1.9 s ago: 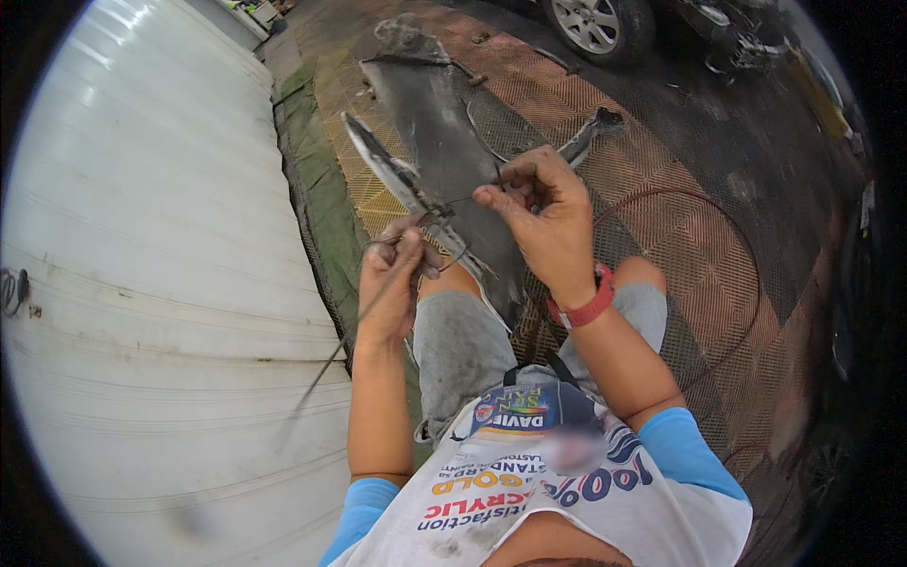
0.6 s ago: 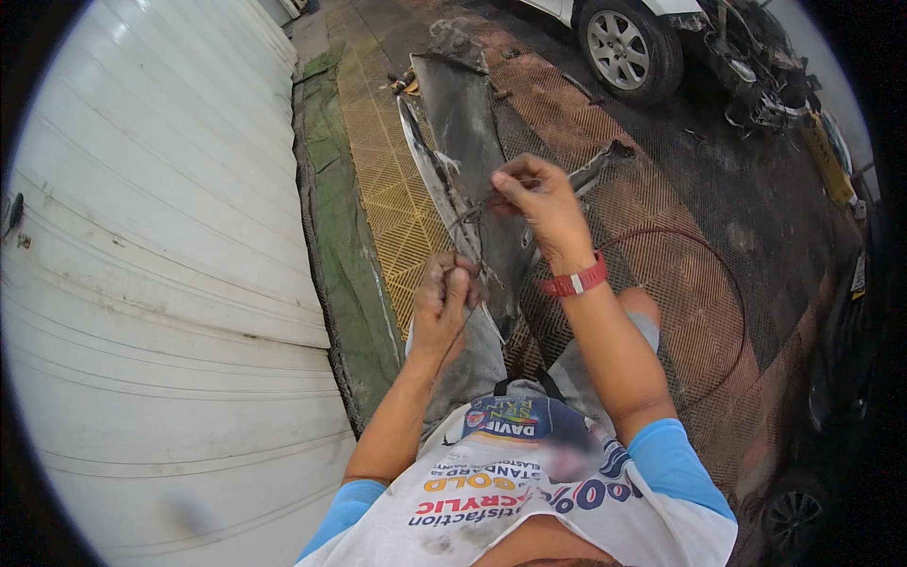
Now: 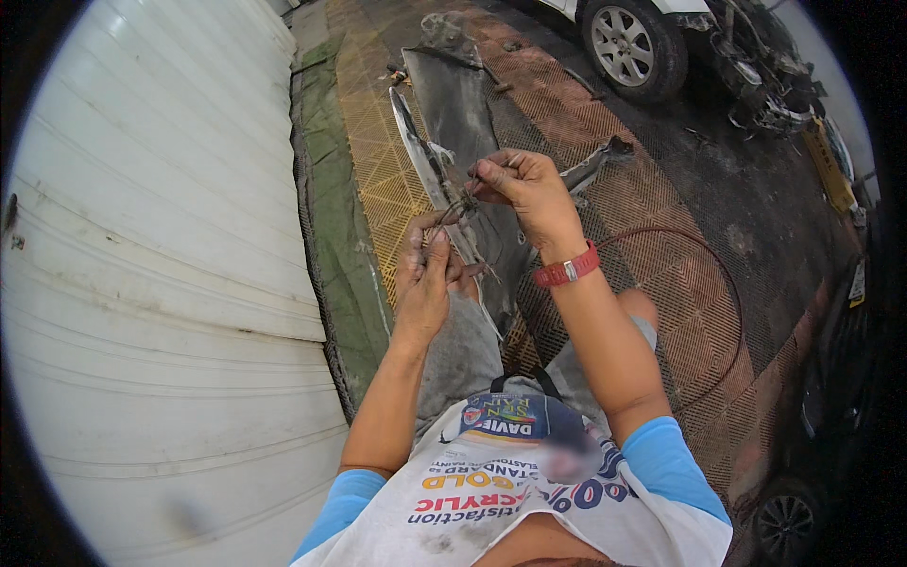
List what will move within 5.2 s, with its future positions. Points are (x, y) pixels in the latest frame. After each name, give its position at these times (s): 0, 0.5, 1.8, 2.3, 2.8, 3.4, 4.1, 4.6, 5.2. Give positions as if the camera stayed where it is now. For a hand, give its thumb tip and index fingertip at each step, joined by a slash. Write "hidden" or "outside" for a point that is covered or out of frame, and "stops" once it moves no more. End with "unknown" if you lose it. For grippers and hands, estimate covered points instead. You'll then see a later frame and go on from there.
long dark metal wire: (466, 203) (486, 216) (478, 205) (477, 206) (474, 201) (477, 203) (497, 156) (502, 174) (469, 164)
white and grey car fender: (465, 150) (480, 157) (475, 148) (474, 151) (482, 159) stops
left hand: (444, 236)/(453, 225) (441, 238)/(453, 244) (444, 232)/(457, 229) (406, 277)/(415, 275) (472, 338)/(475, 327) (463, 199)/(454, 198) (493, 174)/(481, 154) (496, 178)/(486, 165) (484, 156)/(465, 152)
right hand: (478, 171)/(474, 171) (519, 210)/(528, 201) (505, 182)/(498, 182) (519, 183)/(517, 177) (535, 256)/(535, 230) (550, 243)/(555, 238) (559, 228)/(544, 228) (523, 261)/(503, 237) (546, 196)/(532, 202)

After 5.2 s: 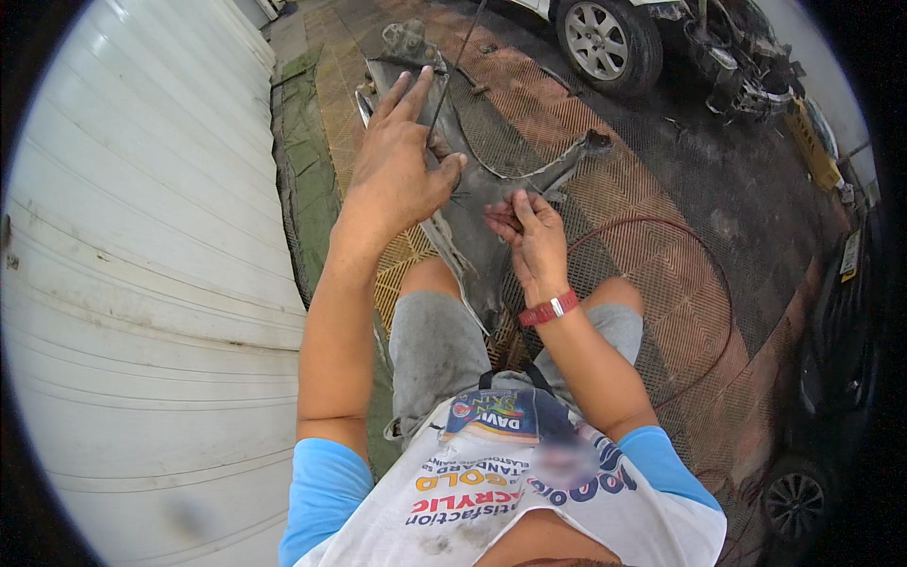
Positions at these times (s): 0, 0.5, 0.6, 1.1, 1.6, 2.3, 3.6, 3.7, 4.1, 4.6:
long dark metal wire: (442, 163) (446, 190) (438, 190) (448, 189) (453, 195) (457, 201) (457, 200) (456, 201) (461, 208) (458, 208)
white and grey car fender: (456, 153) (444, 152) (434, 153) (427, 153) (433, 156) stops
left hand: (455, 155)/(437, 152) (359, 120)/(343, 109) (344, 151)/(337, 147) (456, 220)/(463, 214) (456, 236)/(464, 227) (465, 250)/(459, 234) (458, 235)/(480, 225) (452, 237)/(476, 224) (447, 245)/(463, 228) (424, 230)/(448, 249)
right hand: (520, 190)/(507, 198) (516, 192)/(506, 186) (514, 204)/(507, 195) (501, 242)/(502, 233) (502, 213)/(502, 193) (505, 190)/(495, 197) (524, 198)/(520, 200) (524, 199)/(518, 201) (530, 200)/(524, 201) (534, 248)/(510, 199)

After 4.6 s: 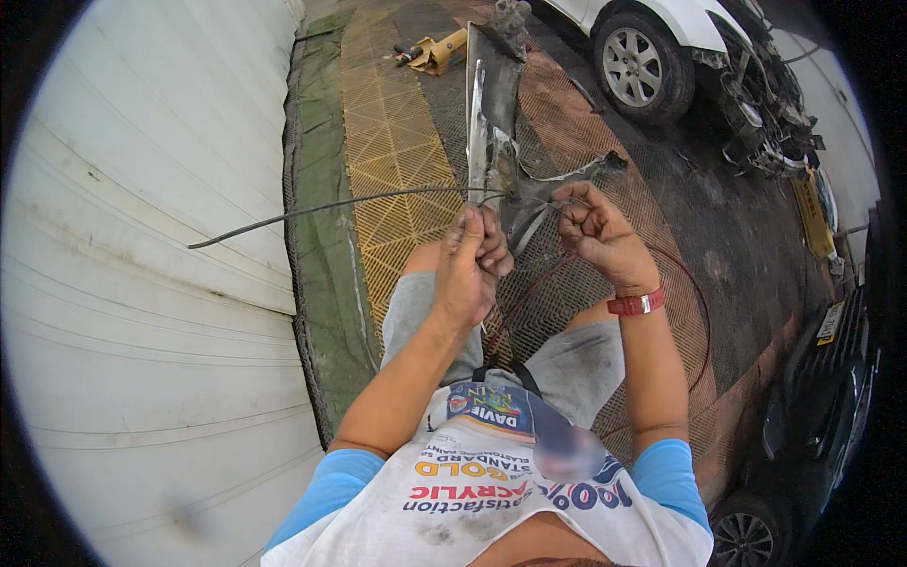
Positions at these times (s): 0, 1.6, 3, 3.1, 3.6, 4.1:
long dark metal wire: (506, 194) (492, 186) (483, 186) stops
thin bent wire piece: (490, 207) (420, 195) (304, 188) (293, 199) (272, 212) (266, 262)
left hand: (468, 208)/(486, 233) (398, 216)/(410, 199) (296, 183)/(283, 196) (299, 192)/(275, 209) (309, 267)/(284, 275) (328, 310)/(312, 328)
right hand: (578, 249)/(554, 198) (548, 213)/(542, 215) (516, 216)/(507, 201) (519, 209)/(513, 202) (512, 189)/(503, 185) (502, 202)/(493, 196)

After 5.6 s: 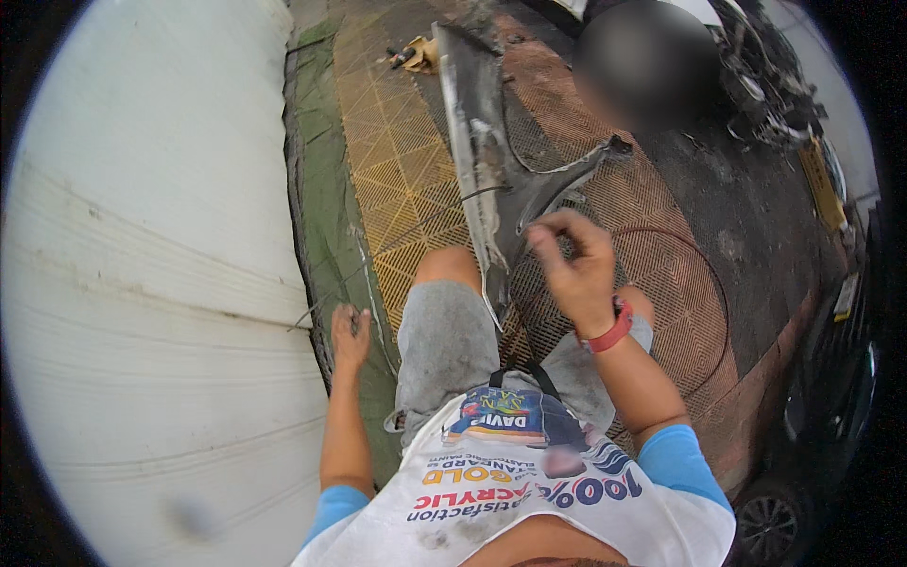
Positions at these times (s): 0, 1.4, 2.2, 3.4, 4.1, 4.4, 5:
long dark metal wire: (503, 190) (533, 225) (522, 196) (484, 188) (481, 186) (474, 183) (487, 190)
white and grey car fender: (486, 136) (495, 135) (485, 131) (499, 136) (505, 140) (503, 148) (498, 149)
left hand: (365, 312)/(356, 318) (513, 225)/(511, 212) (510, 195)/(503, 185) (470, 190)/(465, 185) (461, 190)/(457, 188) (467, 192)/(453, 187) (490, 202)/(472, 195)
right hand: (534, 235)/(536, 229) (542, 241)/(547, 234) (526, 209)/(531, 191) (500, 191)/(485, 178) (503, 182)/(496, 172) (532, 196)/(518, 194) (626, 271)/(609, 242)

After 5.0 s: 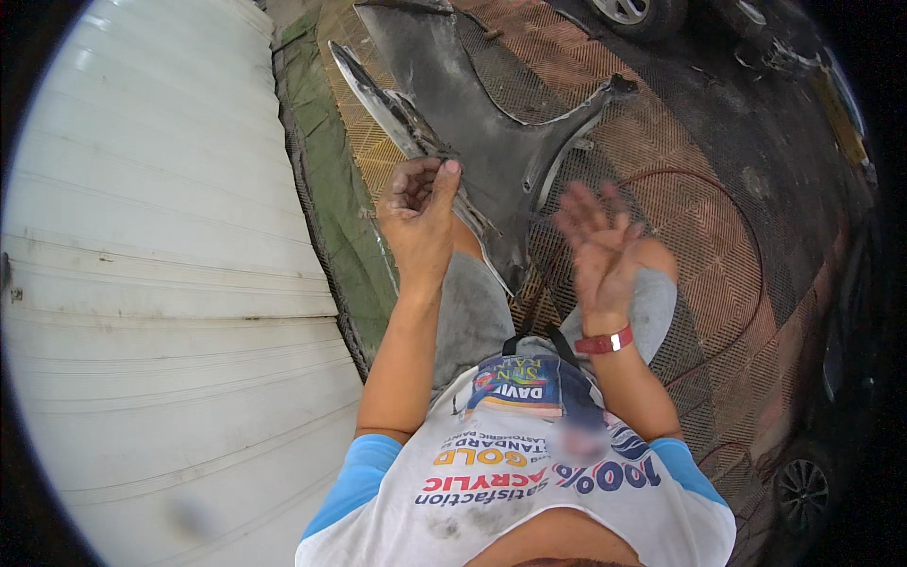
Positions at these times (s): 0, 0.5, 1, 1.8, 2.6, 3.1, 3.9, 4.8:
long dark metal wire: (451, 156) (465, 152) (467, 166) (459, 147) (460, 147) (456, 142) (462, 147) (462, 138)
white and grey car fender: (453, 111) (447, 103) (431, 106) (428, 102) (431, 94) (429, 92) (436, 100) (443, 95)
left hand: (455, 168)/(437, 164) (468, 168)/(446, 160) (459, 166)/(453, 166) (458, 173)/(450, 158) (441, 162)/(431, 148) (430, 151)/(424, 139) (442, 175)/(437, 166) (407, 157)/(400, 152)
right hand: (625, 222)/(605, 190) (499, 213)/(503, 182) (487, 167)/(497, 164) (468, 155)/(473, 145) (477, 126)/(471, 134) (478, 137)/(477, 134) (482, 138)/(481, 129) (546, 127)/(535, 128)

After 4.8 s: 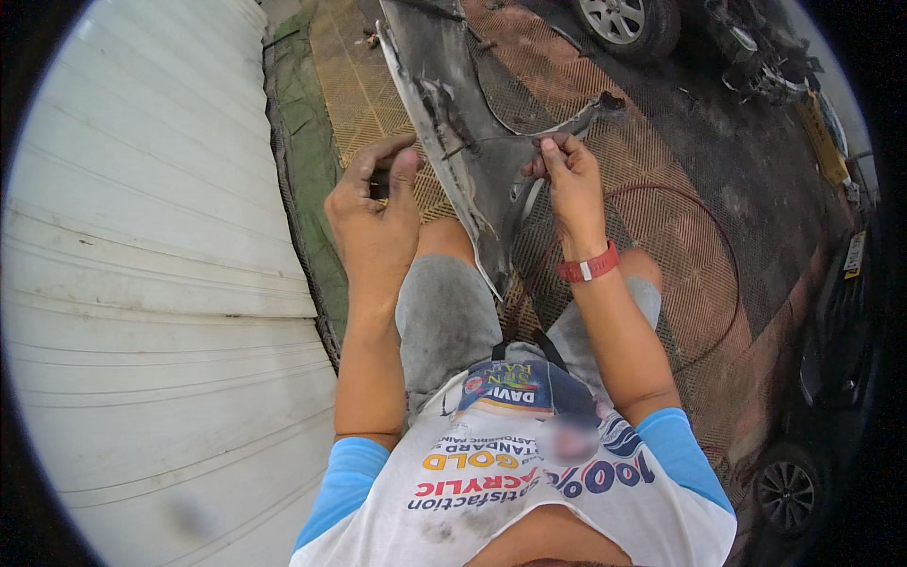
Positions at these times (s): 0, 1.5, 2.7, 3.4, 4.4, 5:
long dark metal wire: (472, 143) (474, 151) (489, 155) (473, 168) (480, 162) (464, 157)
white and grey car fender: (456, 99) (451, 101) (440, 102) (432, 101) (454, 103) (452, 102)
left hand: (423, 157)/(414, 151) (471, 169)/(457, 155) (493, 173)/(486, 160) (485, 172)/(474, 160) (470, 165)/(472, 173) (453, 163)/(454, 172)
right hand: (549, 139)/(538, 139) (501, 178)/(497, 181) (513, 174)/(500, 151) (504, 181)/(489, 160) (489, 166)/(496, 162) (478, 173)/(472, 166)

